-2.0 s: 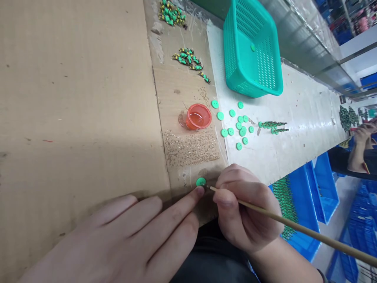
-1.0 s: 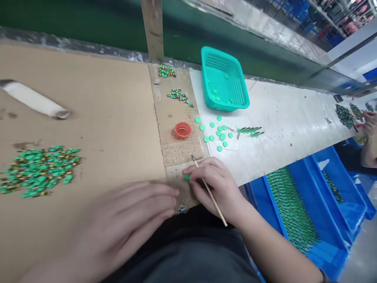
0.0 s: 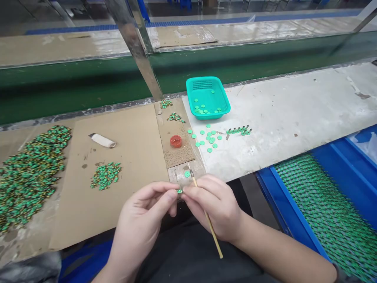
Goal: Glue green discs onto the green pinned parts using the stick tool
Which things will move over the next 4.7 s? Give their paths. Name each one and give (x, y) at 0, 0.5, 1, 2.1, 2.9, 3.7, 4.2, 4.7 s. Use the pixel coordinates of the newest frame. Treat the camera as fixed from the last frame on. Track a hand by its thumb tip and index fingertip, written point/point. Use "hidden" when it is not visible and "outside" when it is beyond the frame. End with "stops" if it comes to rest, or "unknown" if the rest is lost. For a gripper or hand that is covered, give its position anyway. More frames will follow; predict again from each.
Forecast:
wooden stick tool with metal tip: (207, 215) (217, 198) (219, 156) (217, 163) (205, 158) (195, 163) (206, 155) (205, 151)
small green and gold pinned part: (180, 192) (182, 189) (185, 171) (189, 173) stops
left hand: (176, 191)/(176, 192) (177, 186)/(178, 187) (182, 170)/(184, 170) (187, 174)/(190, 174) (187, 175)/(190, 176) (185, 176)/(187, 176) (187, 175)/(190, 175) (187, 175)/(190, 174)
right hand: (189, 196)/(181, 198) (206, 183)/(196, 175) (215, 161)/(217, 149) (209, 165)/(210, 170) (192, 165)/(194, 170) (186, 170)/(183, 167) (191, 162)/(194, 167) (191, 164)/(194, 166)

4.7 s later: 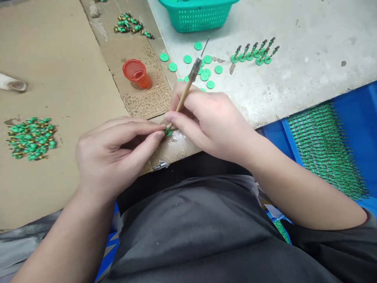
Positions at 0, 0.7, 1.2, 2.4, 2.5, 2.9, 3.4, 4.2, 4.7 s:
wooden stick tool with metal tip: (187, 88) (154, 93) (192, 109) (227, 110) (223, 116) (218, 119) (275, 127) (307, 132) (290, 104)
green disc: (168, 133) hidden hidden (152, 132) (140, 133) hidden (249, 60) (246, 50) (217, 67)
small green and gold pinned part: (166, 131) hidden hidden (143, 128) (128, 125) hidden (251, 45) (251, 39) (220, 58)
left hand: (161, 133)/(166, 132) (159, 133)/(163, 132) (163, 133)/(165, 133) (129, 125)/(137, 122) (115, 122)/(123, 120) unknown
right hand: (163, 113)/(171, 119) (155, 120)/(147, 119) (163, 130)/(168, 136) (187, 120)/(196, 132) (187, 124)/(194, 135) (186, 128)/(190, 139) (249, 131)/(246, 142) (286, 132)/(279, 139) (295, 138)/(280, 129)

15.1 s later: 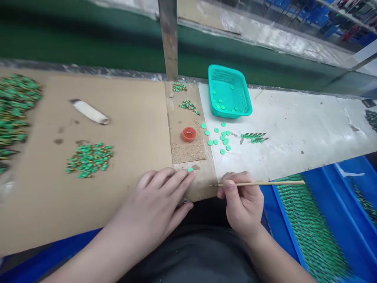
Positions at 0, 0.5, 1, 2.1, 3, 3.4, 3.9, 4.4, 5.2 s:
wooden stick tool with metal tip: (260, 184) (273, 200) (231, 204) (219, 187) (247, 174) (238, 165) (241, 163) (242, 164) (237, 165)
small green and gold pinned part: hidden hidden hidden (193, 204) (186, 180) (190, 174) (190, 172) (189, 173) (191, 176)
left hand: (190, 199)/(194, 176) (184, 205)/(185, 192) outside (176, 209)/(183, 220) (182, 178)/(181, 181) (187, 173)/(187, 175) (186, 173)/(186, 176) (187, 174)/(185, 176) (188, 178)/(188, 177)
right hand: (226, 181)/(226, 192) (246, 199)/(244, 208) (230, 189)/(217, 168) (194, 211)/(192, 200) (242, 167)/(227, 175) (230, 168)/(229, 183) (231, 167)/(229, 178) (232, 167)/(231, 179) (227, 175)/(220, 179)

